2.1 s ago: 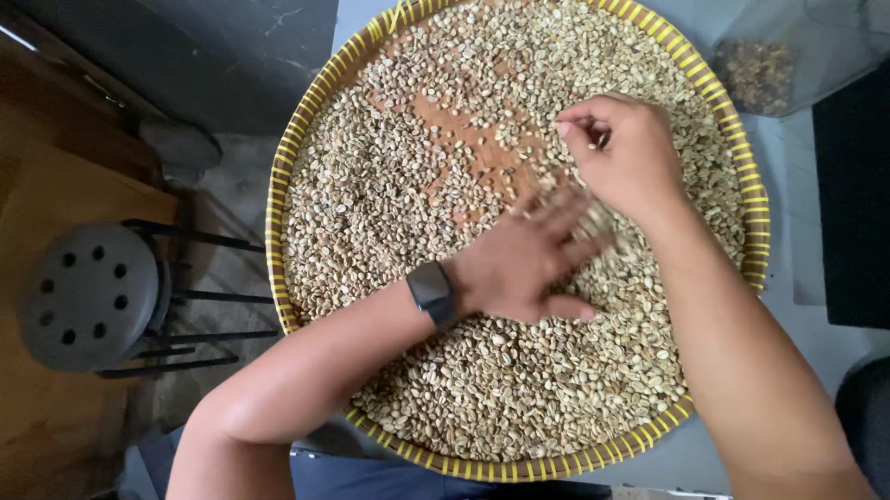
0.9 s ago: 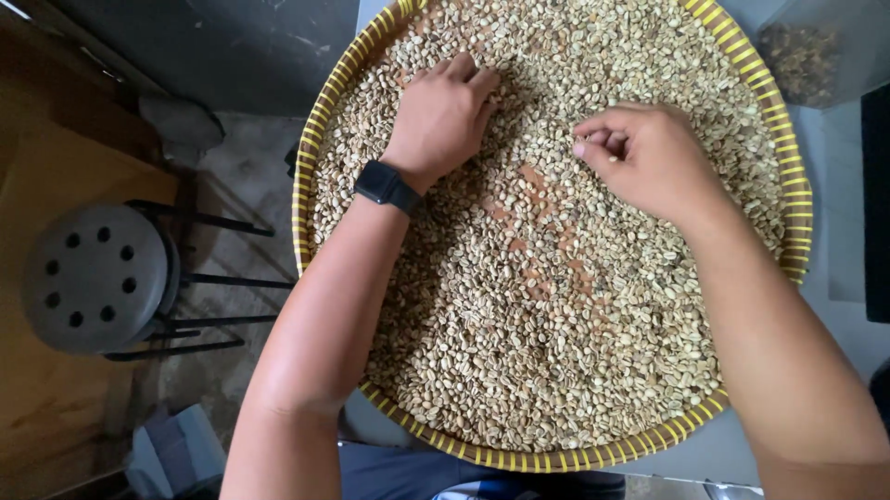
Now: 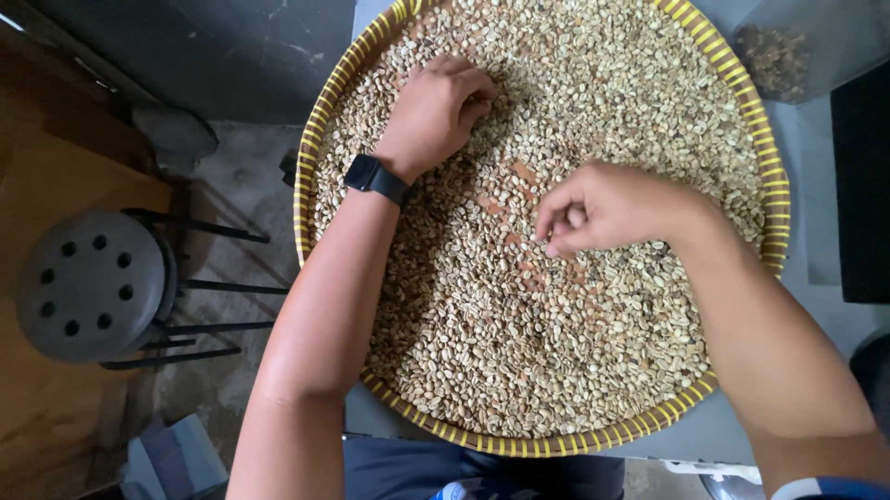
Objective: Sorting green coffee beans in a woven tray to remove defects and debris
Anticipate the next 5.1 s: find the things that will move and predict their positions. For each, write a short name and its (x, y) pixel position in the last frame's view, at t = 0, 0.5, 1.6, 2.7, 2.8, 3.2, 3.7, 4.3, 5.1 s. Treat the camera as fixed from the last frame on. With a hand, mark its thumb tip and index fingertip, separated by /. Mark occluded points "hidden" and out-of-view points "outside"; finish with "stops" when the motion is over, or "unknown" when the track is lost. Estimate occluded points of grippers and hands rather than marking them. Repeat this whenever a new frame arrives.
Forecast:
left hand: (486, 103)/(491, 96) (494, 103)/(499, 107) (464, 139)/(482, 151) (495, 144)/(491, 167) (517, 151)/(511, 167) (543, 167)/(535, 154) (505, 223)/(504, 213) (518, 189)/(516, 196) (555, 178)/(532, 153)
right hand: (557, 257)/(547, 254) (557, 257)/(546, 251) (546, 238)/(549, 244) (550, 194)/(540, 196) (543, 176)/(533, 175) (546, 169)/(541, 168) (545, 169)/(539, 170) (547, 167)/(540, 171) (552, 179)/(543, 179)

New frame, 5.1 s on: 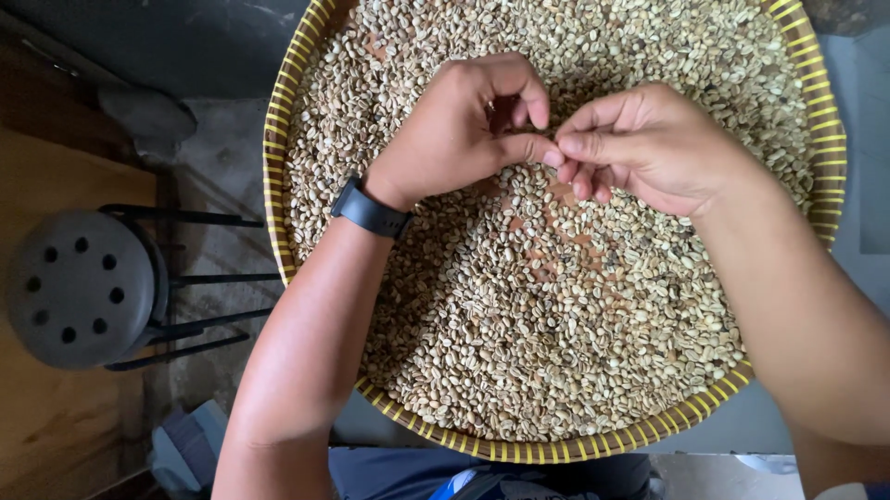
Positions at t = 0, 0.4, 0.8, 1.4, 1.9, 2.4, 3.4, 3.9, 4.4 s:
small handful of defective beans: hidden hidden hidden hidden hidden (615, 114) (605, 129) (600, 137) hidden
left hand: (568, 158)/(538, 129) (510, 219)/(509, 211) (496, 233)/(500, 231) (549, 148)/(546, 144) (559, 156)/(543, 142) (559, 233)/(567, 230) (569, 122)/(571, 129) (552, 102)/(553, 103) (538, 132)/(532, 141)
right hand: (563, 156)/(552, 157) (564, 138)/(552, 143) (551, 161)/(541, 149) (554, 151)/(546, 133) (556, 149)/(553, 129) (616, 109)/(602, 106) (575, 109)/(560, 124) (592, 122)/(579, 124) (570, 256)/(558, 256)

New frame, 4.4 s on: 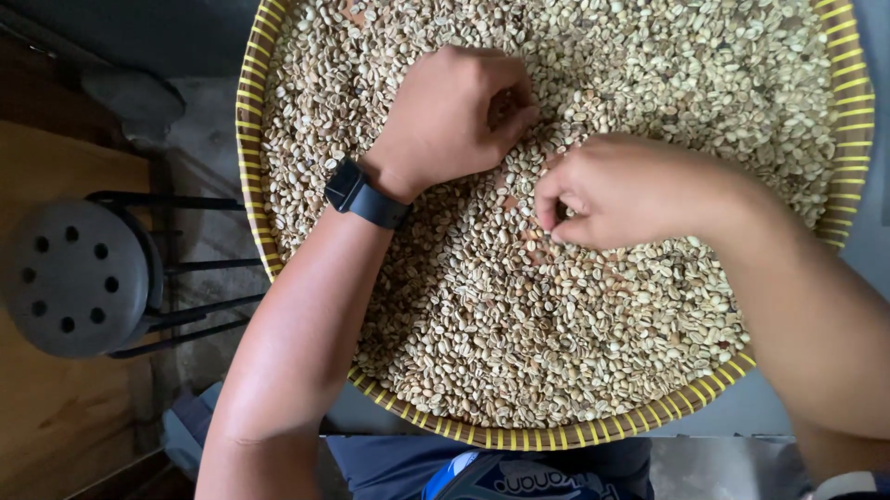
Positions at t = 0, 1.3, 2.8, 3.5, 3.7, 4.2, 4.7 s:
left hand: (530, 103)/(524, 114) (520, 102)/(504, 119) stops
right hand: (567, 238)/(554, 238) (570, 238)/(556, 251) (530, 241)/(520, 259) (518, 245)/(507, 249) (528, 247)/(516, 244) (503, 257)/(504, 255) (507, 260)/(516, 267)

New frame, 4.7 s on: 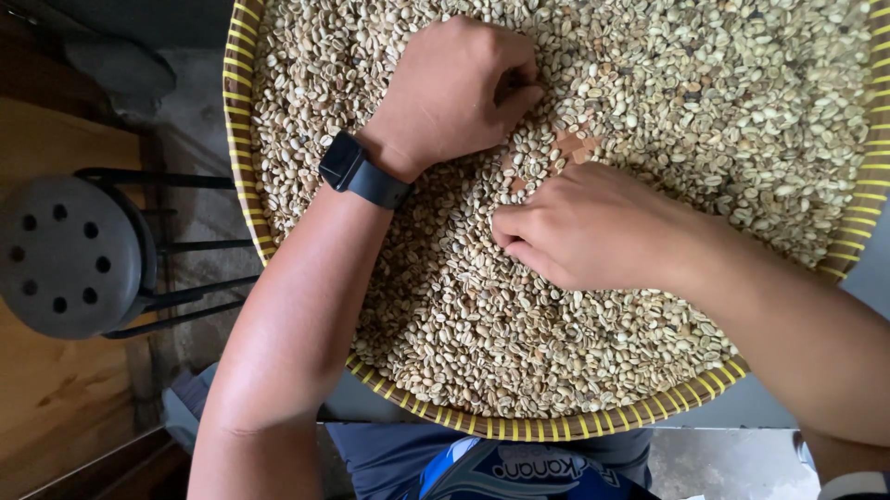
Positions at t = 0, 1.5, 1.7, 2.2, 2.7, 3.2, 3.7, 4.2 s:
right hand: (515, 247)/(524, 254) (553, 219)/(544, 228) (550, 205)/(542, 218) (550, 222)/(538, 224) (610, 169)/(587, 174) (558, 238)/(548, 239) (565, 225)/(572, 225) (596, 204)/(589, 226)

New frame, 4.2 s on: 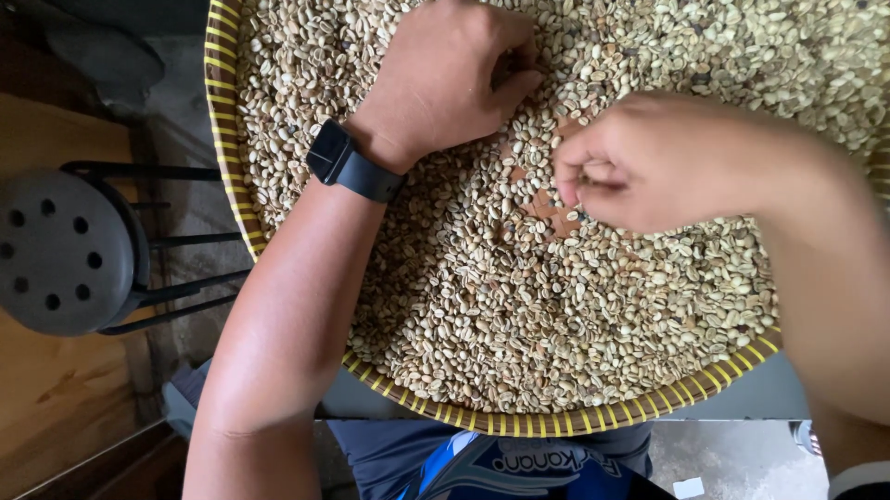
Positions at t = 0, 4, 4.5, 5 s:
left hand: (523, 70)/(505, 72) (532, 85)/(528, 77) (535, 88)/(529, 73) (530, 83)/(525, 75)

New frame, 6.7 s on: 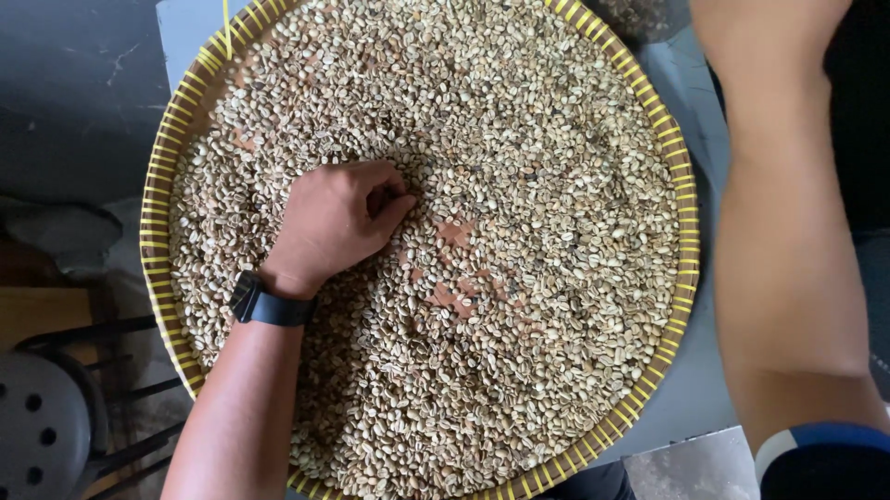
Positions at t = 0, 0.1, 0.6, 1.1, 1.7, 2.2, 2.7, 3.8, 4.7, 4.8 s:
left hand: (405, 206)/(400, 201) (407, 206)/(400, 202) (409, 200)/(400, 204) (407, 200)/(397, 204) (407, 200)/(399, 202) (389, 170)/(391, 180) (391, 161)/(347, 105) (551, 357)/(593, 330) (331, 130)/(301, 80) (326, 128)/(294, 80)
right hand: (622, 49)/(601, 54) (624, 45)/(605, 50) (595, 80)/(581, 74) (606, 59)/(593, 66) (515, 138)/(488, 132) (505, 177)/(490, 167) (503, 208)/(497, 207) (490, 102)/(478, 94) (491, 88)/(476, 49) (489, 93)/(473, 56)

